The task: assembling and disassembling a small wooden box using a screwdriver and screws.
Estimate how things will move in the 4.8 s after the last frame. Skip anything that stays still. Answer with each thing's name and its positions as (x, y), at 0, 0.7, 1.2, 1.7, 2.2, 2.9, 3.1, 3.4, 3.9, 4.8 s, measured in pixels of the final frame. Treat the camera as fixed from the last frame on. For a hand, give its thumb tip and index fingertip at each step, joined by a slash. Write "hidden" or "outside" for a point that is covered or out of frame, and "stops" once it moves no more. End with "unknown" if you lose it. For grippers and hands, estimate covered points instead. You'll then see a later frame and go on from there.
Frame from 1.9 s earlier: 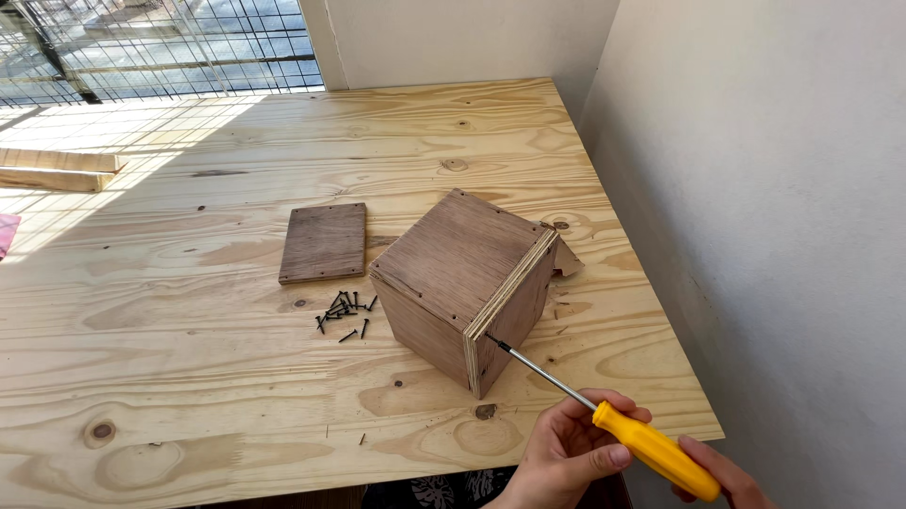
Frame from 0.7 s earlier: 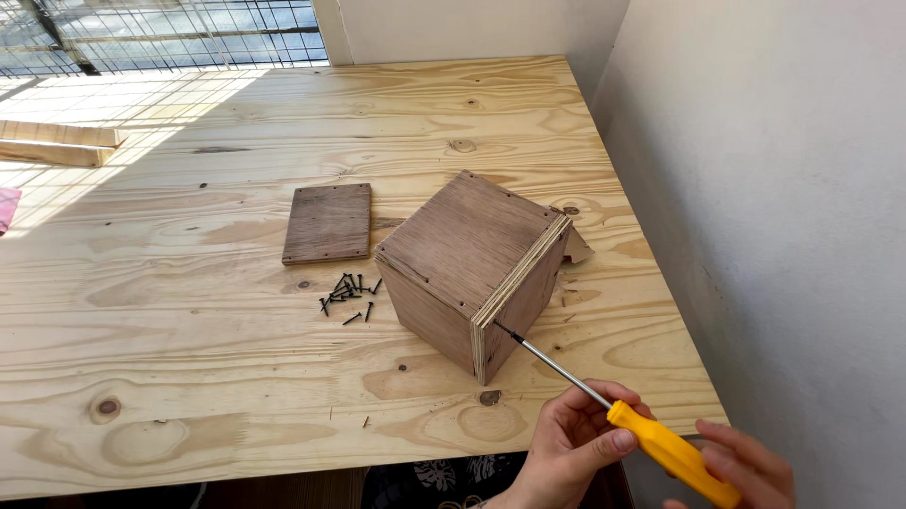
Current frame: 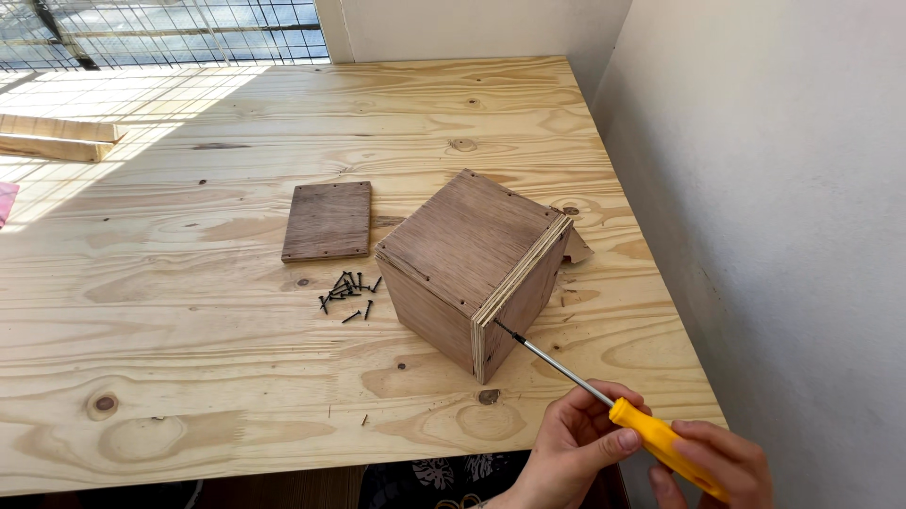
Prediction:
yellow-handled screwdriver: (623, 413) (621, 405) (662, 429) (676, 324) (649, 291) (653, 305) (644, 320) (633, 329) (620, 348) (628, 336)
wooden box: (474, 283) (474, 283) (474, 283) (474, 283) (474, 283) (466, 285) (465, 286) (463, 287) stops
square plywood panel: (467, 242) (467, 242) (467, 242) (467, 242) (467, 242) (456, 238) (455, 239) (454, 239) stops
black screw: (505, 328) (503, 328) (485, 353) (335, 298) (350, 312) stops
left hand: (637, 437)/(634, 401) (493, 324)/(523, 305) (479, 353)/(500, 346) (338, 306)/(335, 300) (544, 242)/(535, 192) (537, 277)/(569, 232) (535, 280)/(569, 237) (532, 283)/(565, 239) (526, 289)/(562, 239) (527, 289)/(559, 244)
right hand: (650, 466)/(672, 442) (647, 456)/(671, 423) (697, 489)/(717, 465) (707, 356)/(726, 355) (674, 320)/(689, 314) (685, 333)/(702, 329) (670, 350)/(695, 347) (657, 364)/(666, 333) (624, 387)/(630, 360) (662, 341)/(634, 332)

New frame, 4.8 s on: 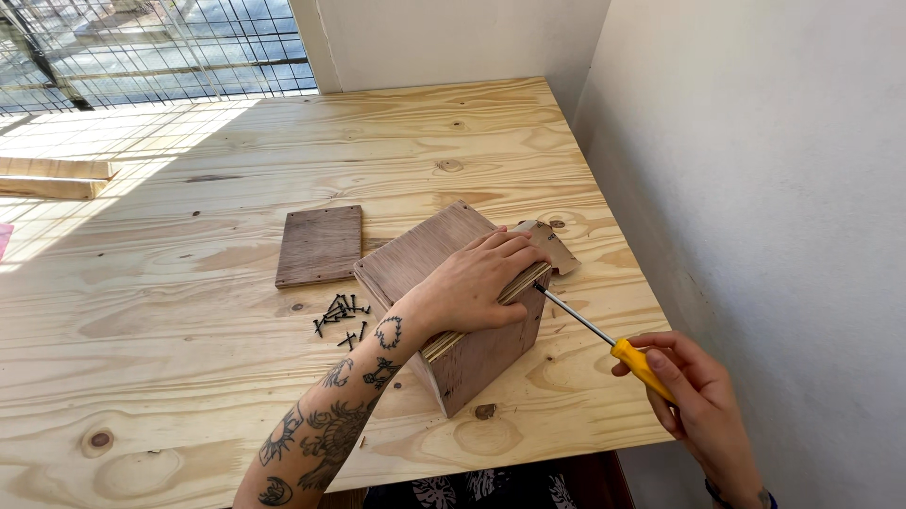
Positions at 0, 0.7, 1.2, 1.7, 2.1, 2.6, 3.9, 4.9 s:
yellow-handled screwdriver: (623, 351) (620, 354) (630, 341) (628, 348) (633, 342) (635, 339) (644, 334) (635, 361)
left hand: (522, 310)/(550, 264) (595, 340)/(607, 336) (592, 316)/(574, 330) (583, 315)/(573, 329) (581, 312)/(578, 325) (579, 309)/(581, 320) (578, 308)/(589, 315) (568, 315)/(571, 315)
right hand: (657, 354)/(629, 346) (633, 359)/(630, 355) (696, 404)/(694, 357) (681, 400)/(698, 381) (694, 395)/(701, 361) (695, 402)/(704, 358) (720, 366)/(716, 348) (706, 373)/(680, 366)

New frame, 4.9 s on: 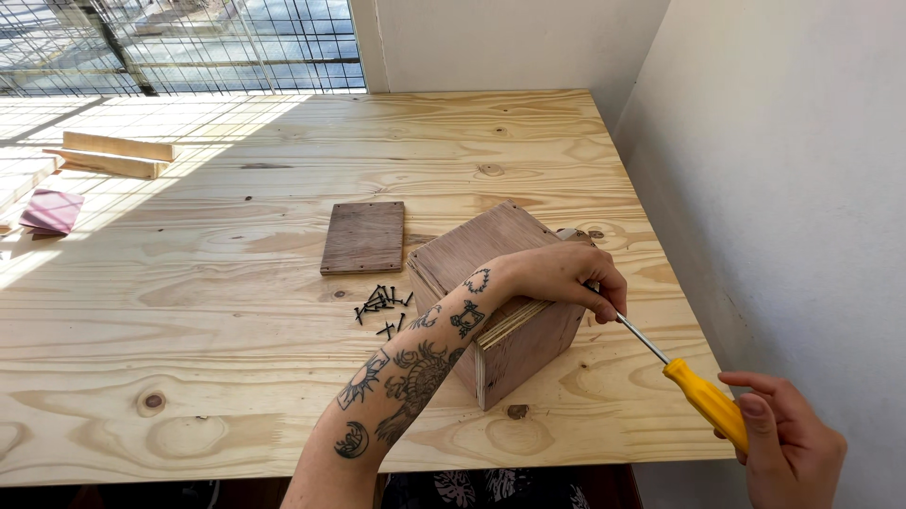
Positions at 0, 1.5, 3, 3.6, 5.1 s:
yellow-handled screwdriver: (677, 370) (692, 359) (692, 367) (694, 365) (676, 382)
left hand: (614, 319)/(616, 320) (587, 185)/(601, 250) (579, 231)/(543, 223) (580, 232)/(542, 224) (591, 243)/(584, 258)
right hand: (753, 388)/(723, 380) (725, 402)/(765, 382) (738, 394)/(751, 384) (724, 405)/(763, 389) (685, 399)/(677, 374)

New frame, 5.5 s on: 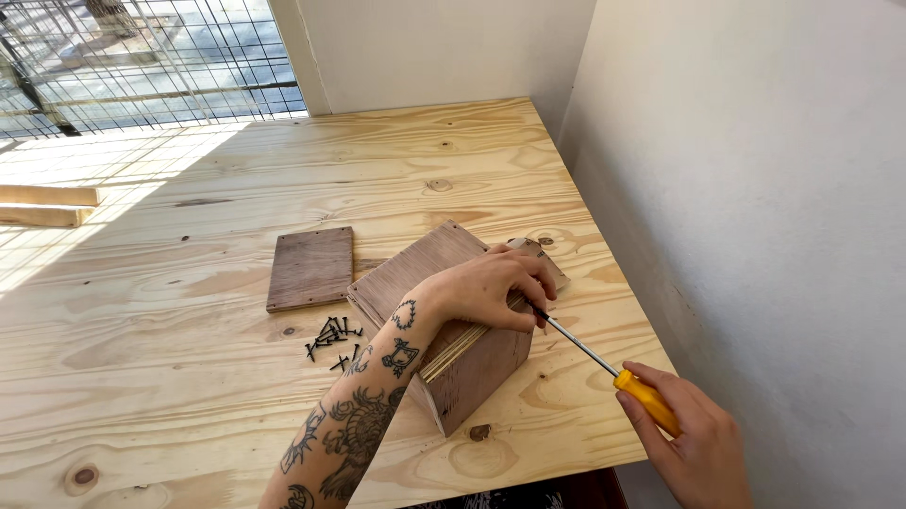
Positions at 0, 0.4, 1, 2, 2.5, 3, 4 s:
yellow-handled screwdriver: (626, 382) (639, 391) (653, 404) (615, 393) (606, 400) (626, 396) (621, 394)
square plywood panel: (435, 283) (434, 282) (436, 282) (439, 290) (439, 290) (439, 290) (329, 203)
black screw: (534, 307) (544, 316) hidden (564, 328) (315, 337) (330, 361) (330, 361)
left hand: (534, 324)/(541, 332) (539, 313)/(544, 321) (525, 310)/(535, 324) (554, 325)/(549, 319) (316, 336)/(312, 330) (333, 318)/(325, 297) (304, 241)/(304, 247)
right hand: (624, 402)/(627, 371) (637, 410)/(642, 378) (651, 421)/(659, 394) (617, 403)/(614, 388) (609, 410)/(603, 392) (607, 409)/(608, 402) (602, 408)/(608, 413)

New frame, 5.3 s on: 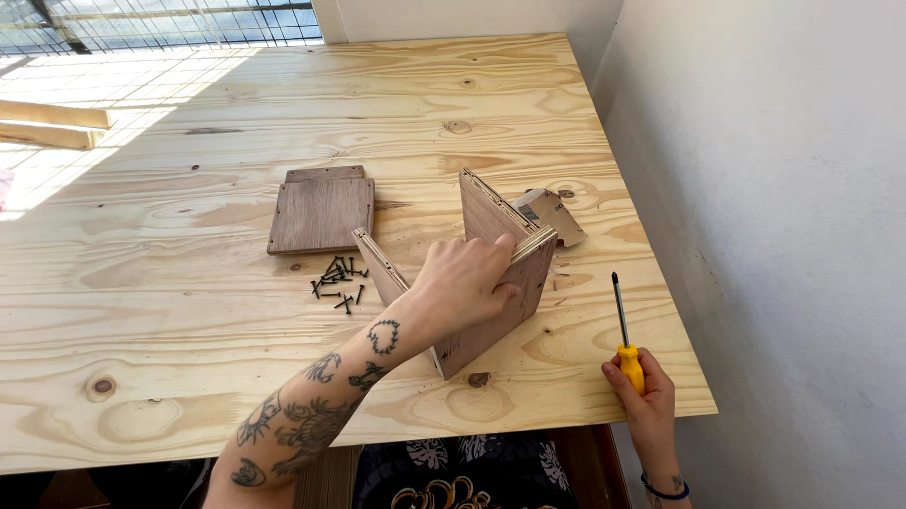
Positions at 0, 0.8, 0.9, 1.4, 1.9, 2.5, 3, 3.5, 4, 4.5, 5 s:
yellow-handled screwdriver: (627, 353) (633, 354) (633, 352) (632, 354) (629, 351) (620, 359) (561, 397) (549, 392) (554, 390) (558, 388) (564, 394)
wooden box: (459, 284) (486, 236) (490, 241) (480, 256) (477, 257) stops
left hand: (514, 288)/(492, 265) (448, 284)/(434, 261) (449, 298)/(437, 279) (449, 331)/(444, 303) (447, 333)/(449, 322) (418, 333)/(431, 322) (478, 196)/(468, 181) (502, 183)/(463, 194) (502, 183)/(462, 194) (502, 182)/(463, 194) (494, 183)/(459, 195)
right hand: (606, 366)/(612, 371) (611, 366)/(615, 369) (611, 365)/(616, 368) (618, 364)/(615, 371) (616, 363)/(613, 367) (611, 372)/(603, 372) (566, 411)/(544, 426) (562, 403)/(538, 423) (571, 396)/(558, 421) (577, 390)/(571, 413) (584, 394)/(575, 418)

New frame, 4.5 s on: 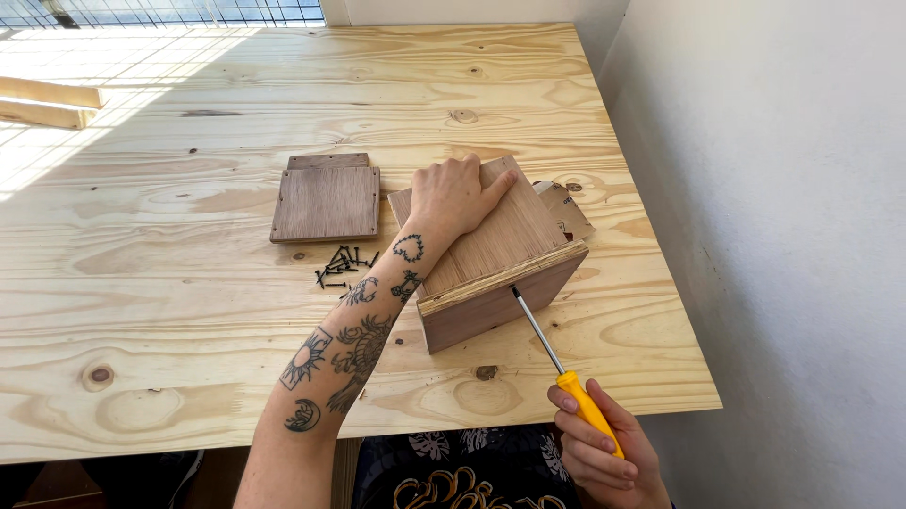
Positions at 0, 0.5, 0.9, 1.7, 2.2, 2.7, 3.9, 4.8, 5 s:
yellow-handled screwdriver: (568, 382) (574, 388) (588, 397) (603, 385) (628, 383) (632, 381) (630, 360) (635, 365) (636, 366)
wooden box: (486, 253) (485, 256) (483, 262) (482, 273) (481, 279) (471, 290) (456, 293) stops
left hand: (514, 173)/(472, 184) (507, 173)/(469, 185) (503, 186)/(460, 194) (501, 195)/(459, 202) (484, 231)/(457, 226) (440, 249)/(448, 195) (421, 261)/(423, 205) (414, 262)/(420, 203) (413, 265)/(419, 208)
right hand: (587, 385)/(581, 407) (594, 389)/(585, 413) (607, 395)/(600, 416) (609, 395)/(591, 406) (639, 409)/(619, 370) (658, 396)/(615, 362) (631, 378)/(616, 349) (654, 379)/(625, 332) (643, 379)/(633, 339)

